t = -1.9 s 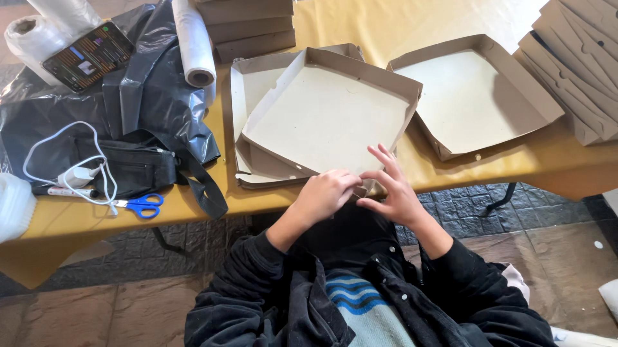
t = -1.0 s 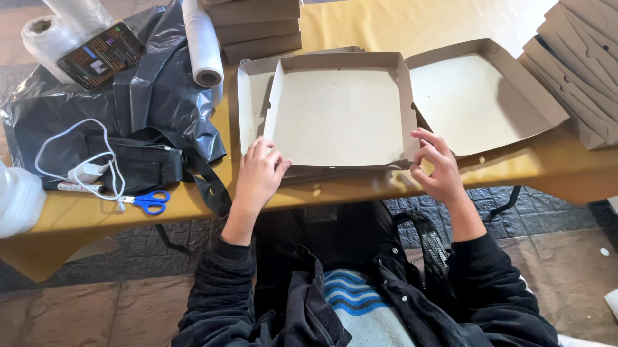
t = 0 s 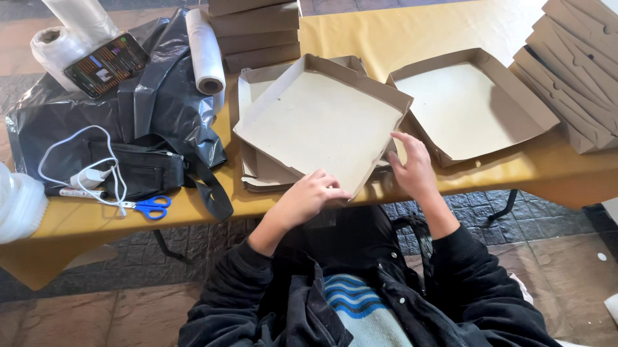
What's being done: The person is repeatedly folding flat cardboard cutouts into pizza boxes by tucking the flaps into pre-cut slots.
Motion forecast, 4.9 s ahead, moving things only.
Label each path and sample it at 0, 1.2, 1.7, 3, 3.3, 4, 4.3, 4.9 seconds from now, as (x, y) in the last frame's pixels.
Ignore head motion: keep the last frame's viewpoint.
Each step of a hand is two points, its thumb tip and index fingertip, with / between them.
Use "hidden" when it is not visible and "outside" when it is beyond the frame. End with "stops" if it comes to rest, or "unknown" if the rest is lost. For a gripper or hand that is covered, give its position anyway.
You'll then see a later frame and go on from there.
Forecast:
brown cardboard pizza box tray: (323, 123) (319, 108) (319, 110) (313, 118) (312, 116) (309, 116) (309, 115) (315, 119)
left hand: (340, 201)/(346, 197) (361, 166)/(366, 155) (311, 150)/(305, 150) (284, 170)/(269, 150) (283, 171)/(263, 150) (280, 173)/(263, 151) (280, 170)/(264, 151) (333, 168)/(330, 153)
right hand: (390, 153)/(393, 132) (363, 178)/(369, 163) (378, 173)/(384, 168) (378, 161)/(386, 140) (379, 163)/(387, 141) (379, 162)/(385, 141) (380, 161)/(386, 140) (436, 150)/(440, 141)

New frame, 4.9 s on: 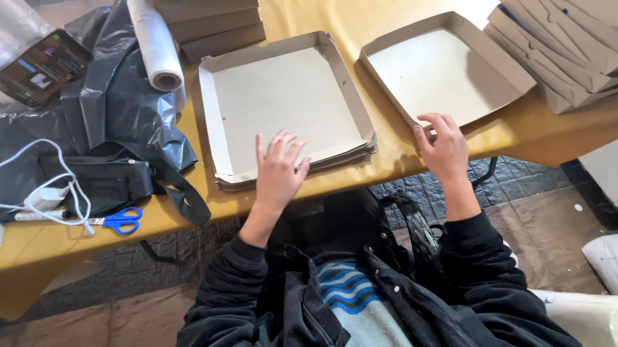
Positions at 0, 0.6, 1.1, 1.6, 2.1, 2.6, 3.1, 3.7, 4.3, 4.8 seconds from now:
brown cardboard pizza box tray with round hole: (445, 73) (447, 77) (455, 79) (433, 68) (353, 78) (286, 101) (281, 110) stops
left hand: (310, 159)/(306, 143) (416, 159)/(423, 128) (412, 143)/(414, 129) (378, 140)/(382, 127) (303, 156)/(291, 153) (249, 175)/(238, 172) (243, 171)/(233, 161) (348, 144)/(349, 132) (348, 134)/(342, 138) (286, 163)/(284, 152)
right hand: (414, 129)/(418, 119) (443, 137)/(444, 132) (436, 132)/(434, 127) (462, 125)/(480, 109) (448, 118)/(454, 100) (367, 121)/(366, 110) (358, 138)/(359, 122) (355, 142)/(355, 136) (357, 140)/(356, 133) (362, 136)/(367, 132)

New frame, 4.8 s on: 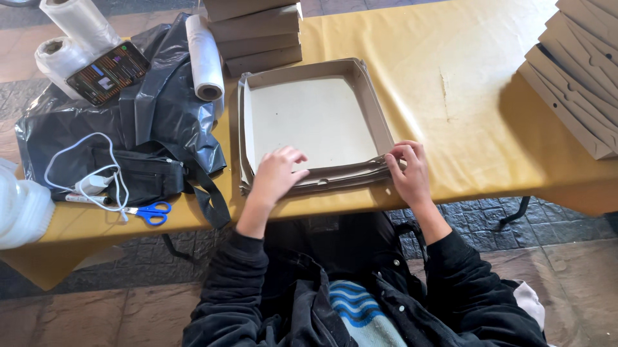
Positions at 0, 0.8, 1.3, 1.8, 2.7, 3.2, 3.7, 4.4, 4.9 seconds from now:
brown cardboard pizza box tray with round hole: (313, 121) (312, 127) (330, 134) (319, 124) (316, 122) (321, 120) (324, 121) (328, 130) (324, 119)
left hand: (308, 175)/(307, 164) (277, 184)/(275, 184) (343, 219)/(350, 209) (367, 184)/(384, 178) (372, 170)/(372, 155) (321, 174)/(321, 171) (261, 171)/(265, 178) (319, 201)/(321, 200) (362, 186)/(367, 181)
right hand: (386, 156)/(390, 154) (398, 155)/(406, 145) (395, 154)/(406, 134) (388, 170)/(387, 150) (382, 171)/(381, 158) (403, 161)/(400, 161) (408, 159)/(405, 159) (389, 167)/(398, 144) (367, 190)/(376, 159)

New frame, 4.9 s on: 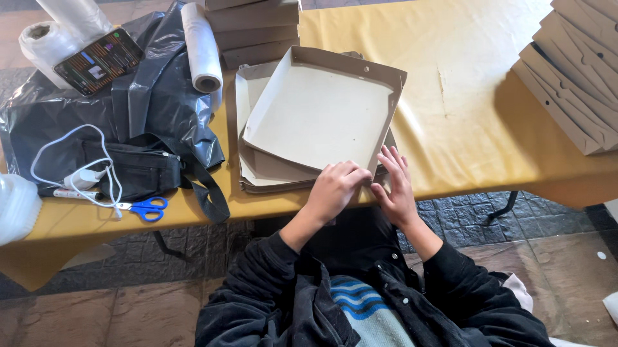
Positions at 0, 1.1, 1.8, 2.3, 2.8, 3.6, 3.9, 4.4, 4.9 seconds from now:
brown cardboard pizza box tray with round hole: (326, 113) (330, 112) (332, 113) (345, 120) (331, 122) (321, 123) (318, 111) (314, 117) (314, 116)
left hand: (364, 181)/(369, 176) (369, 172)/(374, 169) (364, 170)/(360, 163) (298, 166)/(289, 169) (297, 190)/(299, 186) (335, 203)/(346, 194) (356, 185)/(365, 174) (382, 174)/(388, 162) (372, 168)/(374, 161)
right hand: (369, 185)/(378, 154) (373, 179)/(377, 174) (391, 177)/(391, 177) (423, 174)/(424, 174) (412, 162)/(415, 156) (382, 172)/(387, 149) (374, 179)/(374, 159) (385, 171)/(388, 152) (371, 180)/(380, 156)

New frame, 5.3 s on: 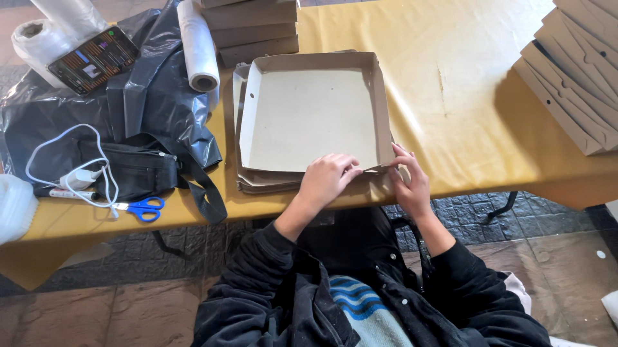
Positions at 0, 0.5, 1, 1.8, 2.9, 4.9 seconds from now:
left hand: (359, 170)/(357, 165) (287, 170)/(286, 163) (287, 177)/(274, 158) (286, 177)/(275, 156) (296, 174)/(293, 162) (461, 198)/(467, 189)
right hand: (388, 169)/(390, 163) (398, 155)/(394, 153) (389, 162)/(393, 147) (380, 166)/(373, 150) (378, 179)/(378, 157) unknown

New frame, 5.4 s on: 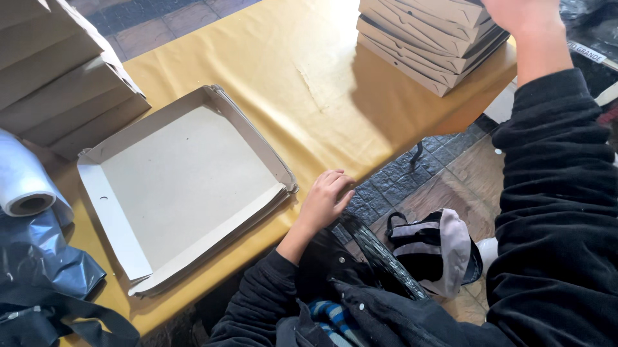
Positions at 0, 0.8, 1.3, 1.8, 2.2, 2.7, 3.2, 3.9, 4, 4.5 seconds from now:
brown cardboard pizza box tray: hidden (255, 66) (163, 166) (171, 185) (170, 187) (185, 178) (201, 173) (178, 194) (172, 197) (168, 205)
left hand: (354, 193)/(355, 183) (307, 220)/(307, 209) (276, 237)/(277, 227) (263, 205)/(260, 192) (262, 200)/(260, 191) (226, 215)/(227, 210) (174, 257)/(181, 256) (243, 246)/(241, 241) (244, 243)/(242, 239) (247, 237)/(243, 235)

